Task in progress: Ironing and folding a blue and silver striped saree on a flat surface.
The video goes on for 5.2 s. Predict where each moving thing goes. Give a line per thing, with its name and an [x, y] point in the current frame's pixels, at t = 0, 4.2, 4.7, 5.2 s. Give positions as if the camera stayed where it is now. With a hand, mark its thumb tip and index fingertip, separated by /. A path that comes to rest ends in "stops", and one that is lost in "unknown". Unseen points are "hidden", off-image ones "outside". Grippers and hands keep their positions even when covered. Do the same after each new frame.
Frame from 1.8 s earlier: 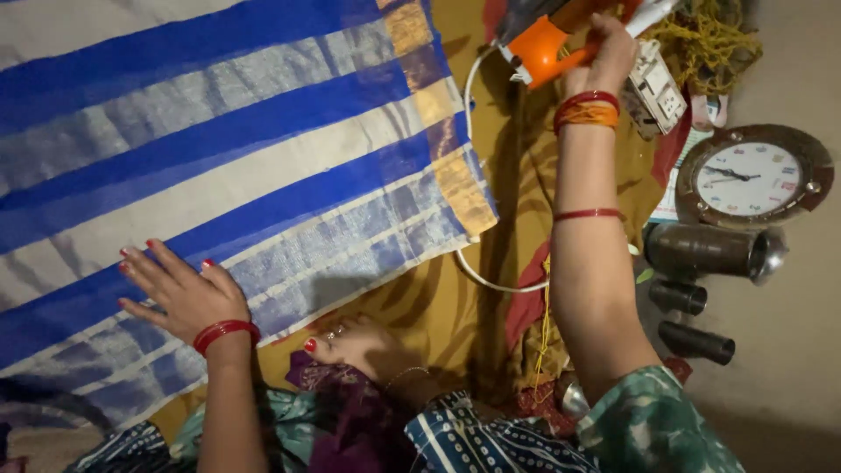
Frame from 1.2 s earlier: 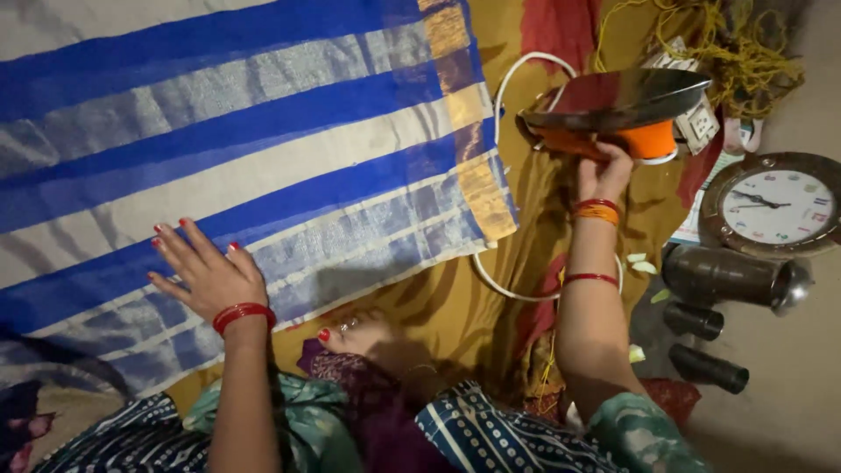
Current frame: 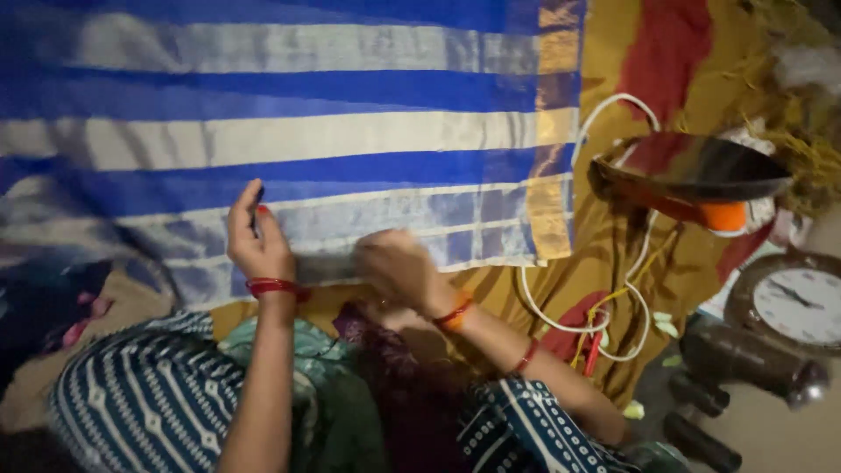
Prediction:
blue and silver striped saree: [302, 145] [290, 146] [304, 160] [326, 175]
left hand: [269, 209]/[261, 184] [292, 128]/[266, 119] [429, 172]/[425, 119] [523, 179]/[525, 145]

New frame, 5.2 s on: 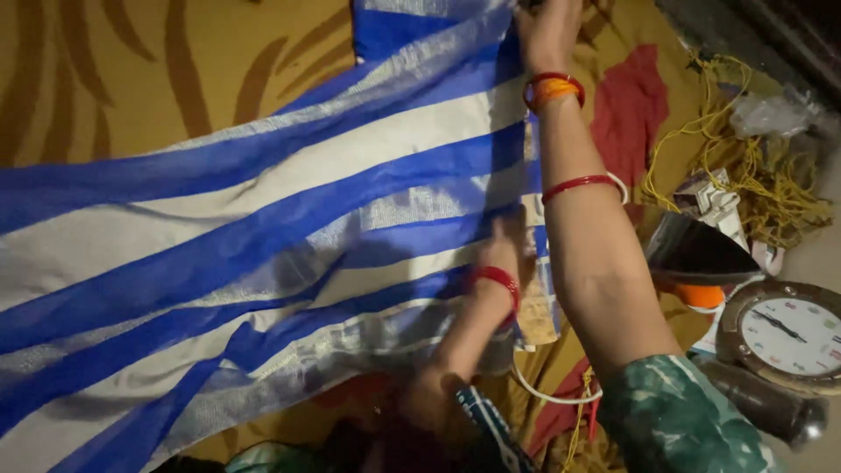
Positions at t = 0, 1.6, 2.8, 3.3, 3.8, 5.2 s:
blue and silver striped saree: [315, 243] [329, 249] [298, 214] [315, 211] [325, 205] [324, 240]
left hand: [517, 249]/[516, 216] [197, 227]/[193, 222] unknown
right hand: [518, 11]/outside [542, 15]/[565, 11] [544, 15]/[561, 16] [545, 12]/[539, 17] [525, 13]/[541, 9] [533, 287]/[533, 280]

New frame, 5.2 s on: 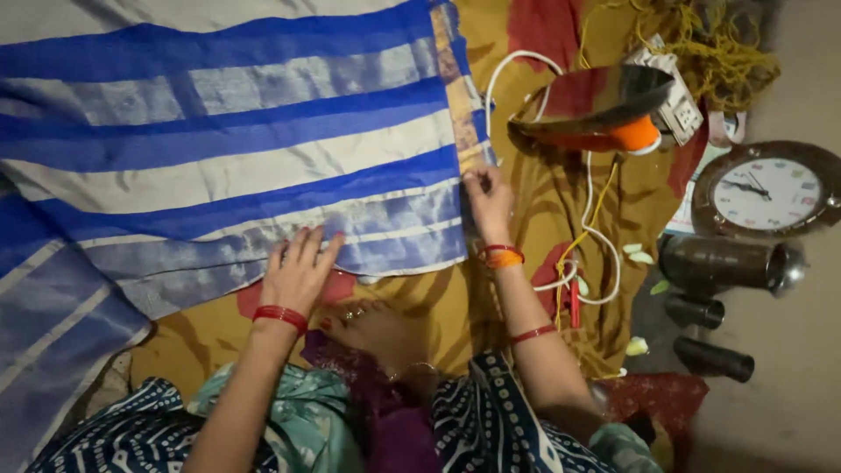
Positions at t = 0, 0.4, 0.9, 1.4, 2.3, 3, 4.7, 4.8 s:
blue and silver striped saree: [243, 151] [240, 152] [212, 159] [146, 199] [137, 206] [102, 218] [113, 232] [113, 237]
left hand: [312, 269]/[334, 237] [328, 265]/[333, 250] [280, 273]/[279, 257] [261, 285]/[254, 289] [271, 267]/[258, 280] [173, 272]/[178, 255] unknown
right hand: [469, 176]/[469, 172] [465, 192]/[478, 180] [412, 188]/[422, 153] [343, 251]/[340, 241] [350, 275]/[343, 261] [356, 265]/[351, 249] [400, 270]/[380, 254] [391, 278]/[379, 262]

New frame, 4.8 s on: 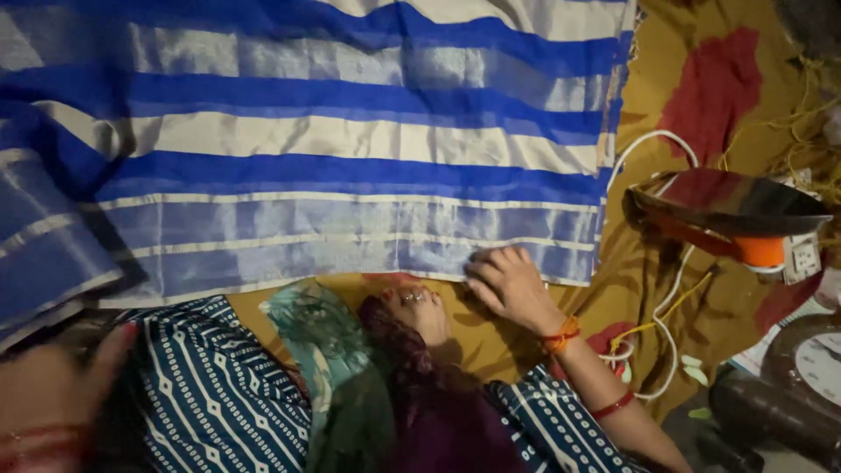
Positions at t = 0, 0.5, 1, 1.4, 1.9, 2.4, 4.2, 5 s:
blue and silver striped saree: [315, 151] [282, 141] [282, 141] [282, 141] [282, 141] [278, 20] [326, 105] [350, 67]
left hand: [142, 316]/[106, 309] [309, 238]/[272, 198] [320, 269]/[274, 203] [318, 270]/[274, 206] [291, 85]/[263, 51] outside [178, 23]/[174, 5] outside
right hand: [475, 286]/[471, 267] [436, 242]/[441, 201] [431, 274]/[442, 202] [451, 256]/[441, 204] outside outside unknown

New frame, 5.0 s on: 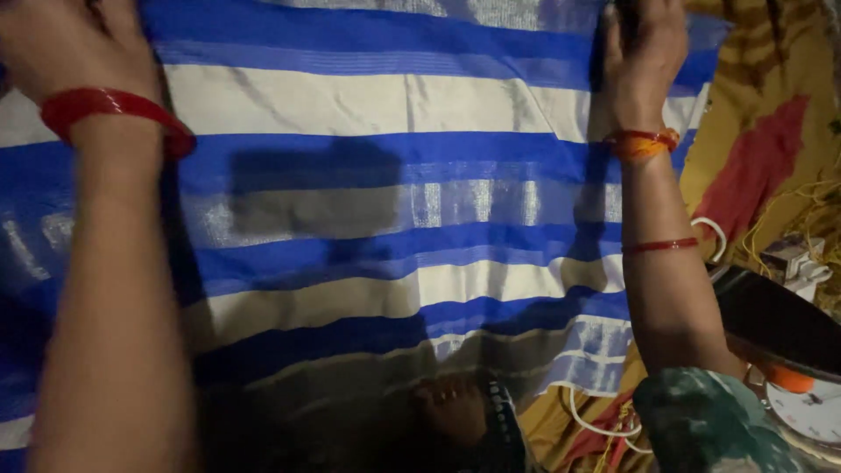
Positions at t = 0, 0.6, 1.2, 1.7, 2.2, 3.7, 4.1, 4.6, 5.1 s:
blue and silver striped saree: [361, 210] [374, 200] [374, 200] [374, 200] [364, 202] outside outside outside [305, 165]
left hand: outside/[102, 18] [316, 85]/[290, 21] [342, 79]/outside [122, 13]/outside [159, 27]/[138, 16] [322, 347]/[286, 310] [268, 403]/[221, 379] [225, 415]/[240, 397] [304, 395]/[301, 368]
right hand: [620, 20]/outside [695, 28]/[745, 19] [609, 67]/[641, 34] [621, 40]/[655, 3] [598, 34]/[618, 20] [475, 321]/[507, 282] [553, 322]/[591, 307] [322, 364]/[309, 312] [307, 383]/[299, 352]

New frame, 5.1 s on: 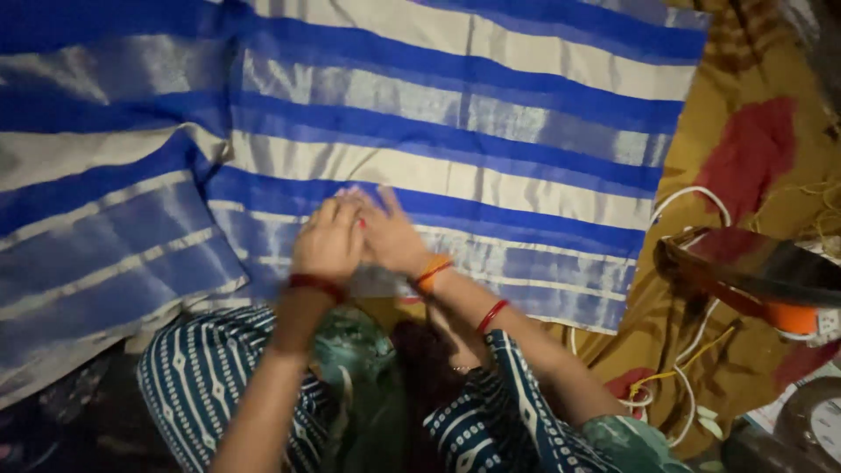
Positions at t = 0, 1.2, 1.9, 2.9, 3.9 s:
orange and white electric iron: [758, 276] [758, 276] [758, 276] [775, 258] [531, 238]
left hand: [356, 226]/[357, 210] [400, 226]/[394, 188] [420, 222]/[417, 184] [461, 232]/[464, 192] [460, 229]/[461, 188]
right hand: [354, 246]/[351, 225] [609, 261]/[627, 245] [613, 355]/[622, 359] [809, 272]/[819, 275] [548, 230]/[554, 236]

